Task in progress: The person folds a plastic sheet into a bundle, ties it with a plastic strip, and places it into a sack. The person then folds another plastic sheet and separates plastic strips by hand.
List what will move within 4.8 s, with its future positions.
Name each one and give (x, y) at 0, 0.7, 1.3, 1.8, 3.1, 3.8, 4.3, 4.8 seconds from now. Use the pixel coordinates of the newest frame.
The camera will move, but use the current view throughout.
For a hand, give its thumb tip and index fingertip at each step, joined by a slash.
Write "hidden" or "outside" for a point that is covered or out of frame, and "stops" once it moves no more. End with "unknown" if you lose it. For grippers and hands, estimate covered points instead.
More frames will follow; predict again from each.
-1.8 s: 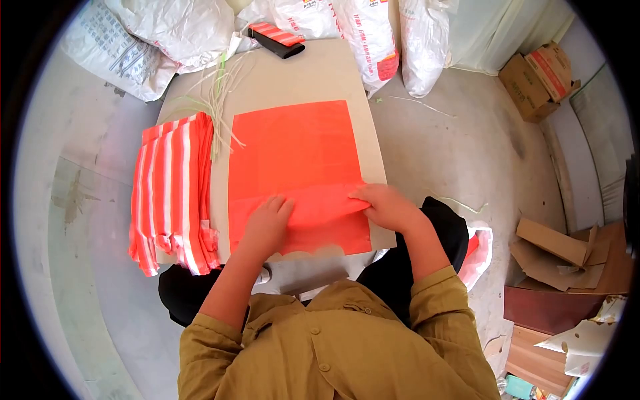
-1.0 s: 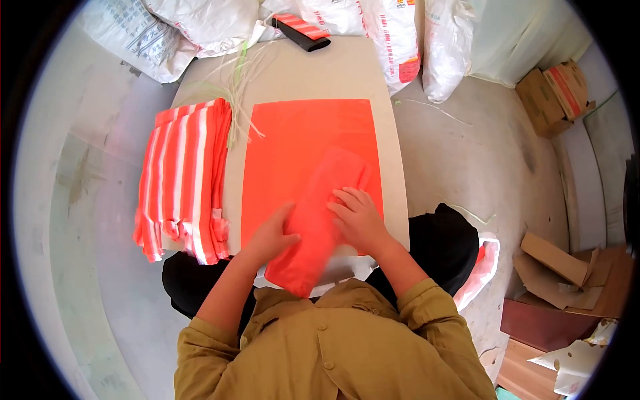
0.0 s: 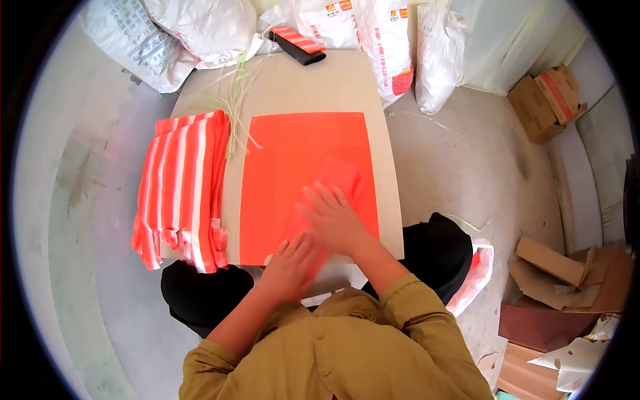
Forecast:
folded red plastic sheet: (316, 226) (305, 224) (298, 219) (298, 218) (299, 220) (300, 220) (308, 214) (297, 228)
left hand: (310, 279)/(318, 246) (301, 278)/(321, 259) (279, 269)/(294, 248) (290, 277)/(298, 251) (289, 275)/(304, 257) (286, 279)/(302, 259) (274, 278)/(296, 249) (278, 288)/(270, 252)
right hand: (308, 228)/(301, 205) (318, 226)/(317, 203) (321, 239)/(309, 220) (321, 237)/(306, 221) (323, 221)/(317, 201) (317, 242)/(309, 223) (341, 234)/(335, 227) (311, 229)/(326, 209)

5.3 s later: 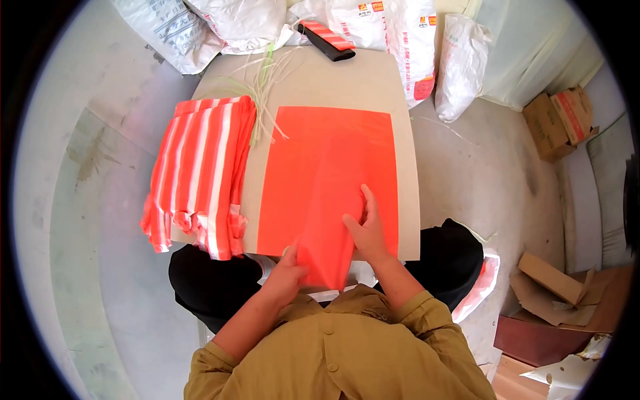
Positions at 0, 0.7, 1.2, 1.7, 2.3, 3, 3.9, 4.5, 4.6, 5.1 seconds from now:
folded red plastic sheet: (332, 214) (339, 213) (339, 213) (338, 214) (350, 209) (347, 213) (348, 204) stops
left hand: (309, 271)/(308, 234) (319, 270)/(312, 241) (318, 267)/(311, 239) (316, 267)/(310, 240) (324, 270)/(313, 238) (327, 288)/(337, 260) (295, 139)/(280, 122) (278, 137)/(263, 136) (274, 140)/(261, 135) (269, 136)/(256, 136)
right hand: (345, 216)/(361, 187) (349, 187)/(360, 165) (355, 171)/(374, 156) (345, 173)/(363, 156) (350, 178)/(359, 152) (325, 198)/(328, 170) (375, 194)/(383, 173) stops

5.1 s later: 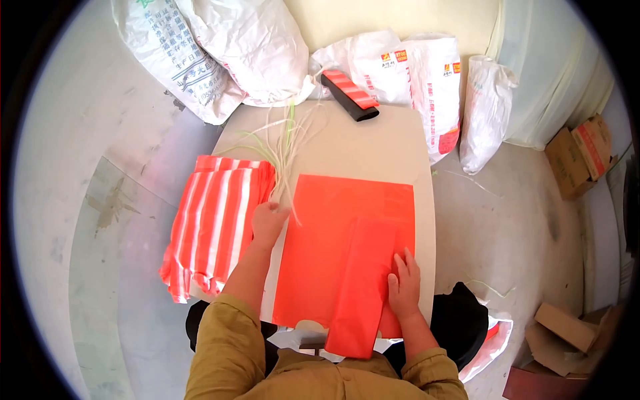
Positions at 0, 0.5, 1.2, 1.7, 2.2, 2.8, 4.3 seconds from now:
bunch of pale plastic strips: (282, 170) (282, 173) (302, 223) (288, 256) (295, 284) (278, 308) (252, 330)
single pale plastic strip: hidden hidden hidden hidden hidden (344, 315) (396, 290)
left hand: (288, 209)/(275, 205) (277, 213)/(278, 214) (296, 286)/(295, 284) (292, 263)/(298, 271) (285, 321)/(285, 317) (278, 328)/(278, 338) (237, 349)/(232, 358)
right hand: (390, 275)/(397, 256) (393, 273)/(399, 256) (299, 239)/(292, 241) (283, 305)/(282, 313) (301, 292)/(286, 290) (356, 296)/(337, 304) (431, 268)/(417, 267)

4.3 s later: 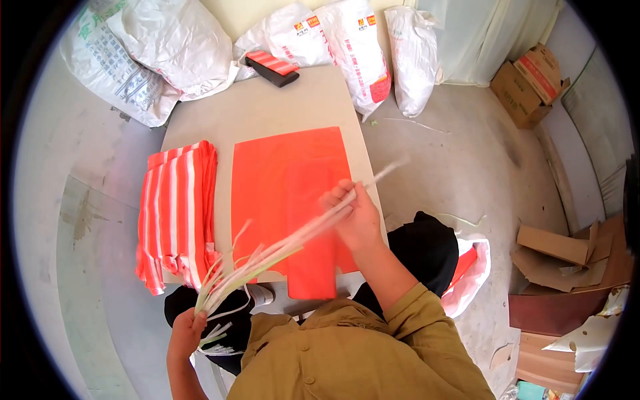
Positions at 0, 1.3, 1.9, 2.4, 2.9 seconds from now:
bunch of pale plastic strips: (215, 290) (132, 221) (193, 115) (222, 183) (224, 163)
single pale plastic strip: (330, 212) (371, 201) (391, 192) (374, 196) (382, 189)
left hand: (203, 310)/(204, 323) (125, 221)/(139, 224) (198, 99)/(207, 109) (227, 200)/(215, 203) (252, 162)/(251, 160)
right hand: (360, 183)/(343, 184) (445, 179)/(438, 186) (464, 179)/(460, 184) (455, 172)/(449, 172) (451, 169)/(445, 169)

